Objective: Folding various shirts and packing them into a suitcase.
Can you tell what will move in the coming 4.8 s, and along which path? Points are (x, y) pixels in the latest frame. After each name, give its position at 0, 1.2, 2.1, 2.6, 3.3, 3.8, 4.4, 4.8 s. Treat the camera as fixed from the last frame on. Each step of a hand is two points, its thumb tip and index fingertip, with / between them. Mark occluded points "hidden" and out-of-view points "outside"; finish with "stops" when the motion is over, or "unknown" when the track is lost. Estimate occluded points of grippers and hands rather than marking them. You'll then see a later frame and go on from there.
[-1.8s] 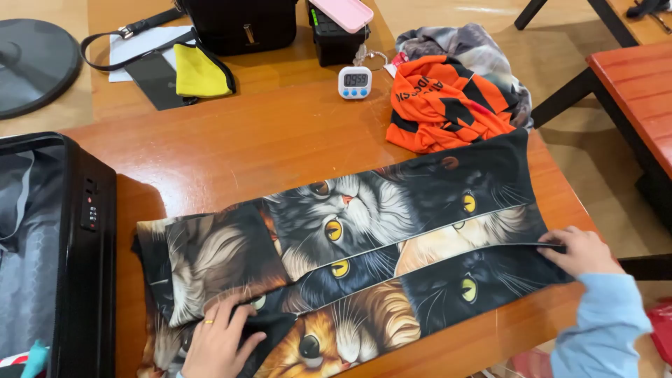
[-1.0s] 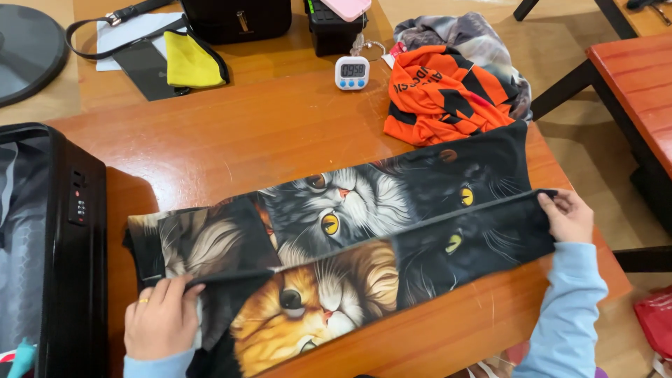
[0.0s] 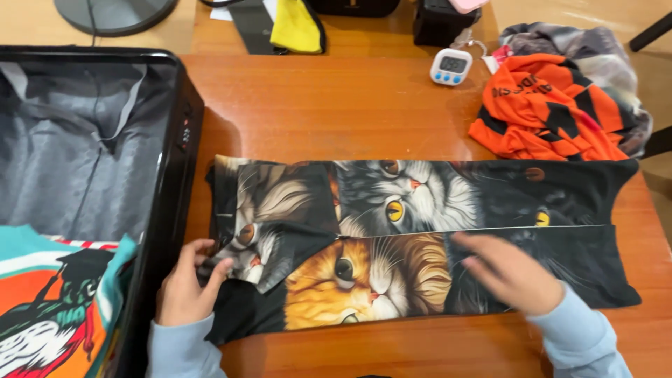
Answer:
left hand: (233, 264)/(211, 243) (233, 256)/(217, 229) (215, 253)/(201, 229) (242, 310)/(227, 285) (252, 317)/(233, 265) (244, 301)/(232, 251) (243, 304)/(230, 254) (293, 297)/(271, 253)
right hand: (468, 266)/(458, 238) (276, 274)/(277, 263) (269, 286)/(267, 276) (334, 313)/(324, 305) (341, 272)/(324, 256) (323, 286)/(307, 251) (331, 300)/(315, 279) (321, 277)/(308, 244)

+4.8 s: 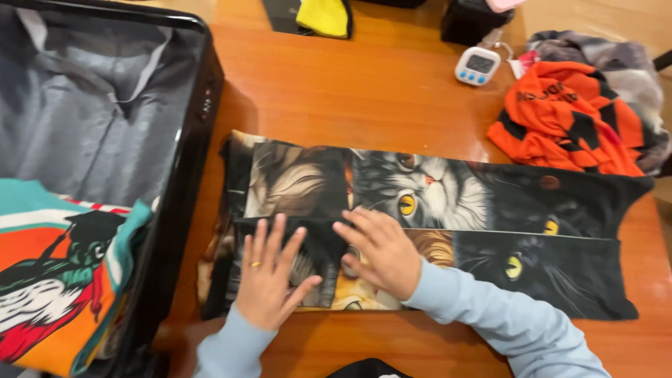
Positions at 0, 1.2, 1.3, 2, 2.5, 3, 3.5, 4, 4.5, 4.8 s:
black cat-print T-shirt: (422, 231) (422, 231) (422, 231) (422, 231) (422, 231) (422, 231) (422, 231) (422, 231) (424, 257) (426, 259)
left hand: (314, 276)/(299, 230) (336, 286)/(323, 232) (361, 271)/(348, 225) (362, 269)/(362, 226) (359, 283)/(361, 225) (370, 264)/(371, 221) (328, 218)/(314, 177) (310, 216)/(298, 173) (250, 165)/(257, 149) (248, 152)/(248, 144)
right hand: (346, 259)/(338, 225) (497, 255)/(512, 223) (440, 269)/(448, 233) (500, 264)/(507, 234) (532, 289)/(556, 255) (532, 260)/(545, 230) (589, 271)/(610, 248) (589, 296)/(624, 296) (598, 283)/(620, 291) (597, 272)/(615, 278)

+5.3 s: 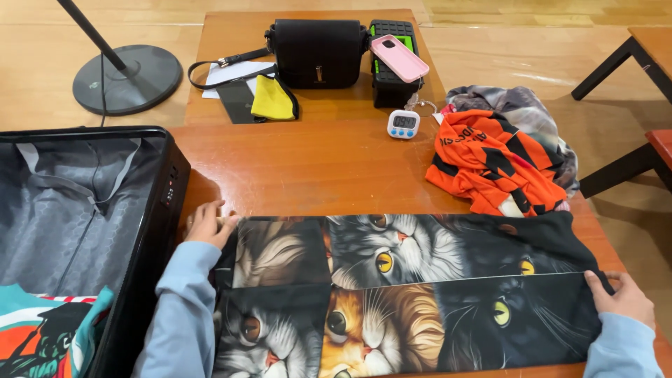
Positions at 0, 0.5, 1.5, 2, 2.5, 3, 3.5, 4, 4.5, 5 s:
black cat-print T-shirt: (404, 288) (408, 287) (357, 289) (358, 284) (363, 280) (376, 286) (366, 276) (364, 277) (362, 275) (360, 273)
left hand: (235, 220)/(222, 203) (280, 236)/(263, 206) (407, 201)/(415, 215) (424, 230)/(419, 201) (466, 239)/(471, 224) (549, 244)/(526, 219) (454, 237)/(450, 192) (448, 258)/(457, 245) (450, 260)/(446, 234) (444, 263)/(436, 215)
right hand: (586, 275)/(608, 281) (585, 271)/(605, 280) (456, 265)/(453, 246) (445, 326)/(438, 275) (515, 319)/(507, 290) (585, 366)/(587, 330) (482, 350)/(469, 311) (463, 363)/(459, 314) (484, 227)/(479, 206) (492, 199)/(494, 185)

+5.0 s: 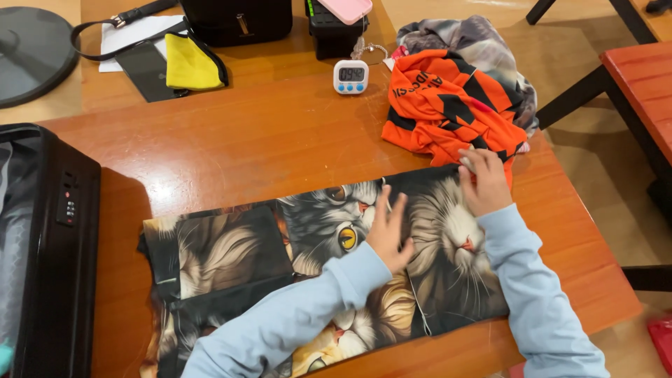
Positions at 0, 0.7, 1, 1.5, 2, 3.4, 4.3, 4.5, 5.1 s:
black cat-print T-shirt: (323, 273) (325, 273) (325, 273) (325, 273) (325, 273) (325, 273) (367, 278) (344, 281) (335, 280)
left hand: (413, 244)/(402, 195) (424, 348)/(461, 309) (425, 342)/(458, 309) (430, 341)/(443, 321) (431, 338)/(451, 318) (477, 319)/(494, 293) (477, 173)/(507, 162) (400, 194)/(425, 181) (339, 207)/(357, 198)
right hand: (460, 170)/(462, 154) (421, 213)/(418, 174) (420, 210)/(413, 179) (425, 222)/(427, 181) (425, 219)/(424, 181) (503, 276)/(526, 250) (532, 301)/(555, 301) (454, 332)/(467, 320) (392, 345)/(383, 327)

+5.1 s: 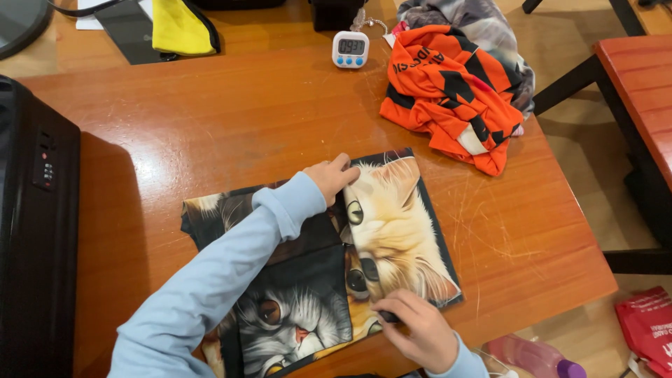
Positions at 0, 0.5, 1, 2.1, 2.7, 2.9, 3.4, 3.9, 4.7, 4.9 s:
black cat-print T-shirt: (328, 260) (325, 262) (326, 261) (388, 232) (357, 239) (358, 240) (349, 246) (350, 182) (366, 230) (357, 230)
left hand: (333, 188)/(352, 179) (333, 176)/(342, 165) (418, 212)/(432, 186) (403, 140)/(426, 121) (275, 200)/(289, 192) (273, 205)/(298, 186) (269, 181)/(276, 166) (279, 228)/(278, 196) (269, 186)/(262, 165) (309, 214)/(294, 177)
right hand: (384, 322)/(376, 305) (380, 334)/(367, 315) (380, 292)/(390, 249) (494, 253)/(511, 247) (345, 332)/(340, 312) (357, 317)/(354, 302) (326, 370)/(324, 321) (411, 245)/(400, 232) (440, 174)/(443, 151) (414, 196)/(432, 163)

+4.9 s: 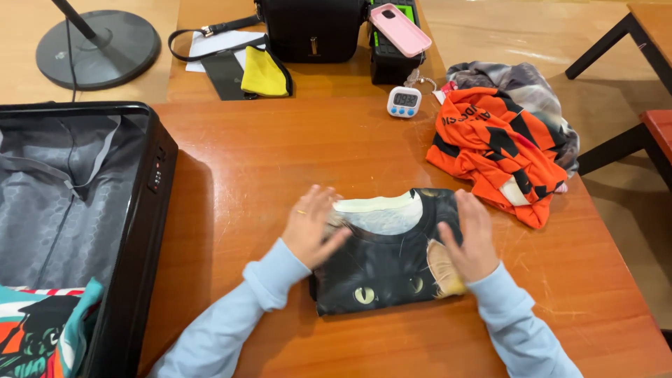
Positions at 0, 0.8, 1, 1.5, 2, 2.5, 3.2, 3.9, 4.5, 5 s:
black cat-print T-shirt: (388, 250) (384, 252) (386, 248) (386, 233) (386, 233) (380, 232) (370, 240) stops
left hand: (346, 231)/(336, 197) (375, 324)/(387, 275) (367, 299)/(381, 265) (316, 298)/(328, 237) (353, 306)/(365, 263) (318, 281)/(341, 257) (327, 312)/(338, 289) (362, 263)/(367, 228) (310, 206)/(297, 168) (371, 267)/(375, 231)
right hand: (443, 225)/(461, 195) (385, 296)/(380, 254) (390, 288)/(381, 251) (420, 237)/(424, 203) (386, 302)/(379, 247) (407, 290)/(388, 253) (403, 315)/(388, 281) (391, 257)/(395, 219) (405, 228)/(416, 193) (370, 264)/(368, 226)

